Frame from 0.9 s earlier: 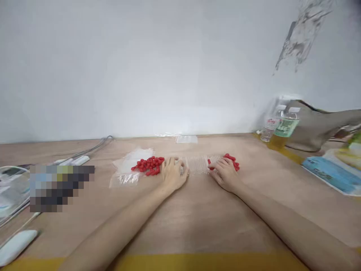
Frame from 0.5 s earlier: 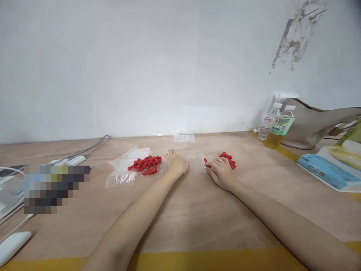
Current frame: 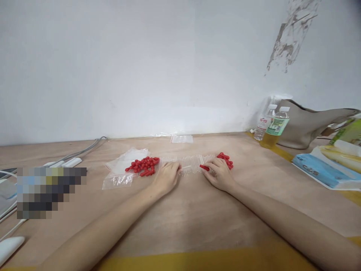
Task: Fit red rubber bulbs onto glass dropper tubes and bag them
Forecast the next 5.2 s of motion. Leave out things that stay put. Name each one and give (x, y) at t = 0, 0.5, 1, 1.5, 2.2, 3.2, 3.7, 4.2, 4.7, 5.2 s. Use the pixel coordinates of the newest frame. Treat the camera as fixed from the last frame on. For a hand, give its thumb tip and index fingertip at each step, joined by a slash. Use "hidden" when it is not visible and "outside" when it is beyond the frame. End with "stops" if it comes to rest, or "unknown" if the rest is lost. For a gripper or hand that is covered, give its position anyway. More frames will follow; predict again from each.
red rubber bulb: (205, 168) (189, 170) (188, 173) (188, 173) (189, 175) (191, 171) (189, 176) (189, 172) (197, 149) (187, 153)
glass dropper tube: (185, 168) (178, 171) (177, 173) (179, 174) (179, 175) (180, 172) (179, 176) (179, 173) (187, 161) (185, 163)
left hand: (181, 169)/(180, 170) (174, 174)/(177, 172) (174, 175)/(177, 173) (173, 177)/(180, 174) (172, 178)/(182, 175) (174, 175)/(176, 173) (175, 177)/(177, 177) (174, 175)/(177, 173) (177, 177)/(178, 168) (175, 177)/(175, 170)
right hand: (205, 170)/(203, 168) (189, 173)/(186, 170) (189, 175)/(185, 173) (189, 175)/(184, 174) (188, 177)/(185, 176) (189, 173)/(189, 172) (188, 177)/(188, 178) (187, 175)/(186, 173) (195, 152)/(197, 147) (185, 156)/(186, 154)

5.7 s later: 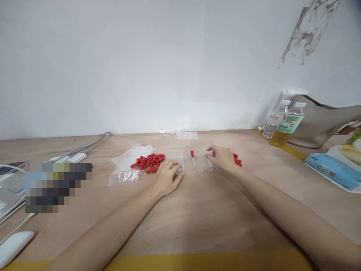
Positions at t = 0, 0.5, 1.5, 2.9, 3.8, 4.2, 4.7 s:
red rubber bulb: hidden hidden (231, 159) (196, 170) (196, 173) stops
glass dropper tube: hidden hidden (185, 168) (187, 170) (188, 173) stops
left hand: (182, 174)/(183, 167) (187, 156)/(182, 157) (181, 173)/(184, 169) (182, 173)/(185, 171) (179, 176)/(189, 173) (184, 176)/(191, 173) (185, 177)/(187, 174)
right hand: (207, 153)/(208, 152) (230, 158)/(231, 160) (232, 158)/(230, 158) (195, 173)/(190, 169) (193, 175)/(192, 174) stops

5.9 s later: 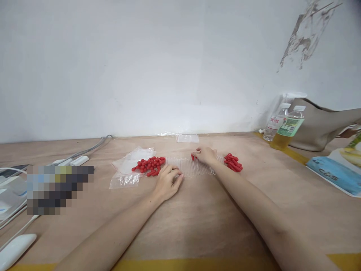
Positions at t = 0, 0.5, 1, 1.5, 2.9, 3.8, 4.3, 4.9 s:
red rubber bulb: hidden hidden hidden (234, 159) (198, 172) (198, 176) stops
left hand: (182, 175)/(182, 175) (183, 166)/(180, 166) (188, 163)/(182, 160) (190, 163)/(184, 161) (181, 174)/(187, 172) (178, 177)/(191, 175) (184, 177)/(188, 172) (186, 178)/(189, 176)
right hand: (192, 152)/(196, 151) (232, 158)/(233, 161) (229, 161)/(230, 164) (233, 159)/(233, 161) (197, 174)/(192, 172) (195, 178)/(194, 179) (196, 175)/(195, 175) (195, 179)/(194, 179)

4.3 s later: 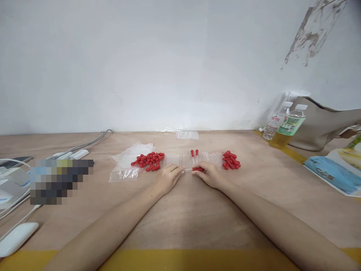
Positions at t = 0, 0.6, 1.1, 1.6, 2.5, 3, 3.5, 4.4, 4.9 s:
red rubber bulb: (197, 169) (198, 172) (198, 171) (207, 141) (199, 152) stops
glass dropper tube: (187, 170) (188, 172) (188, 172) (203, 157) (200, 162) stops
red rubber bulb: hidden hidden hidden hidden hidden hidden (232, 162) (210, 161) (195, 170)
left hand: (182, 172)/(186, 168) (183, 174)/(187, 172) (184, 174)/(186, 172) (180, 170)/(183, 163) (179, 163)/(179, 163) (190, 158)/(185, 158) (188, 154)/(184, 156) (179, 173)/(185, 170) (180, 173)/(185, 169)
right hand: (194, 172)/(193, 171) (193, 175)/(192, 175) (192, 174)/(191, 174) (203, 143)/(204, 144) (223, 154)/(225, 155) (231, 157)/(234, 160) (230, 163)/(232, 166) (212, 163)/(210, 163) (196, 172)/(191, 170)

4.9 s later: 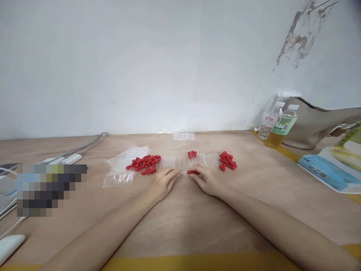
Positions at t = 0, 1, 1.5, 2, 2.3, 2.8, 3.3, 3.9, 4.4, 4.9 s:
red rubber bulb: (192, 172) (194, 177) (193, 178) (192, 178) (191, 177) (206, 142) (195, 149) (195, 155) stops
glass dropper tube: (183, 172) (185, 178) (184, 179) (184, 180) (184, 179) (199, 157) (195, 162) (197, 166) stops
left hand: (177, 176)/(182, 172) (181, 181)/(186, 176) (182, 181)/(186, 177) (182, 182)/(185, 178) (181, 181)/(185, 175) (180, 178)/(181, 170) (178, 178)/(181, 175) (178, 172)/(179, 170) (188, 160)/(184, 161) (188, 161)/(182, 159)
right hand: (193, 174)/(187, 173) (192, 180)/(189, 180) (189, 180)/(187, 180) (189, 181)/(186, 182) (190, 180)/(184, 180) (202, 146)/(201, 140) (192, 153)/(194, 151) (201, 154)/(203, 153) (228, 162)/(228, 166) (233, 164)/(234, 166)

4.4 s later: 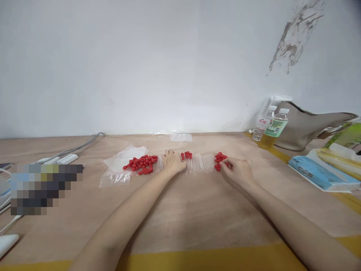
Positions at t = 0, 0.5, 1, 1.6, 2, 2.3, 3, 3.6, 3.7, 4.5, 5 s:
red rubber bulb: hidden hidden (228, 161) (229, 160) (206, 167) (191, 174) (191, 178) (191, 183) (190, 183) (199, 165) (186, 149)
glass dropper tube: hidden hidden hidden (174, 172) (178, 176) (178, 176) (182, 179) (182, 183) (182, 183) (185, 172) (184, 162)
left hand: (184, 161)/(181, 161) (184, 161)/(179, 159) (183, 158)/(177, 157) (171, 175)/(174, 172) (174, 179)/(177, 178) (174, 179)/(177, 177) (173, 182)/(182, 177) (174, 186)/(183, 181) (174, 186)/(184, 181) (177, 182)/(180, 170) (176, 182)/(178, 182)
right hand: (223, 163)/(223, 167) (227, 164)/(229, 166) (226, 162)/(228, 163) (228, 161)/(229, 163) (206, 171)/(202, 164) (191, 177)/(187, 175) (189, 181)/(186, 180) (188, 186)/(186, 186) (188, 186)/(185, 186) (195, 167)/(196, 162) (184, 151)/(184, 150)

